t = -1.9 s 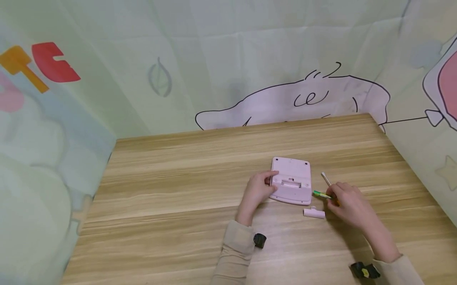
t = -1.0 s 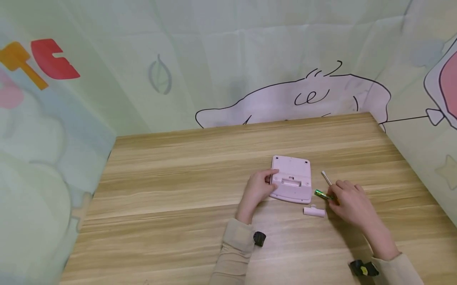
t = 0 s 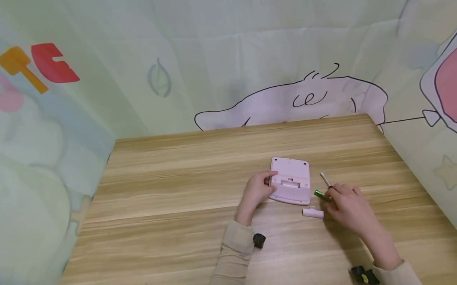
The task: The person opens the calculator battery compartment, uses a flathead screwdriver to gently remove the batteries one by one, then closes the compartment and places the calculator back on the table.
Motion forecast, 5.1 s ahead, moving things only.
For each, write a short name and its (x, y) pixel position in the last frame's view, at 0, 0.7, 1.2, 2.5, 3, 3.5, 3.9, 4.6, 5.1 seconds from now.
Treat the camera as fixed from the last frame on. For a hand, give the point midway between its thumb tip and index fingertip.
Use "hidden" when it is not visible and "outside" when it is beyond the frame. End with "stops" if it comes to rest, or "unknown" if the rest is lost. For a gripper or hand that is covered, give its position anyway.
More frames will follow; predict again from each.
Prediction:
pink battery cover: (313, 213) (313, 213) (313, 213) (309, 212) (308, 212) (310, 207) (307, 202) (303, 195) (300, 192)
right hand: (315, 201) (305, 208) (302, 209) (300, 210) (301, 210) (303, 206) (301, 201) (298, 194) (295, 191)

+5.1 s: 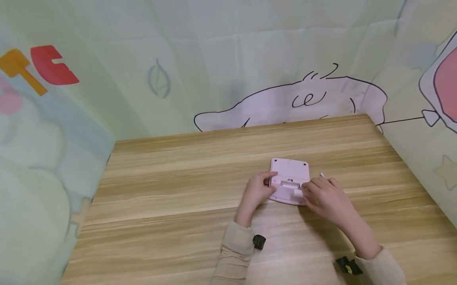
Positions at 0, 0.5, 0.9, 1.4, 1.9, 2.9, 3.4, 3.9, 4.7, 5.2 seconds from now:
pink battery cover: (299, 192) (296, 190) (292, 187) (289, 185) (287, 183) stops
right hand: (294, 192) (291, 189) (288, 186) (284, 183) stops

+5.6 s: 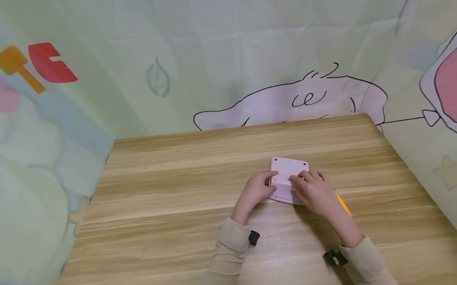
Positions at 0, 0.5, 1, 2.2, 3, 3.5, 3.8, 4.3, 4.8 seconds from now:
right hand: (282, 183) (290, 184) (297, 183) stops

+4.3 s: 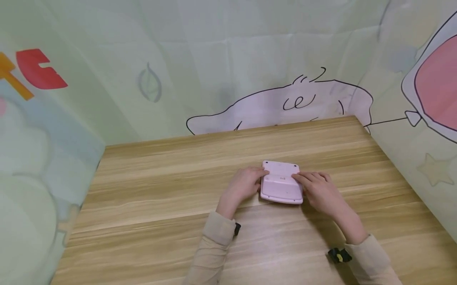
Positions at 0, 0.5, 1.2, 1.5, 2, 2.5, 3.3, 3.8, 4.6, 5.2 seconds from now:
left hand: (255, 176) (255, 177) (256, 177) (255, 175) (256, 174) (256, 172) (254, 168) stops
right hand: (289, 181) (289, 181) (291, 181) (292, 180) (294, 179) (295, 178) (295, 175) (294, 174) (295, 173) (294, 170)

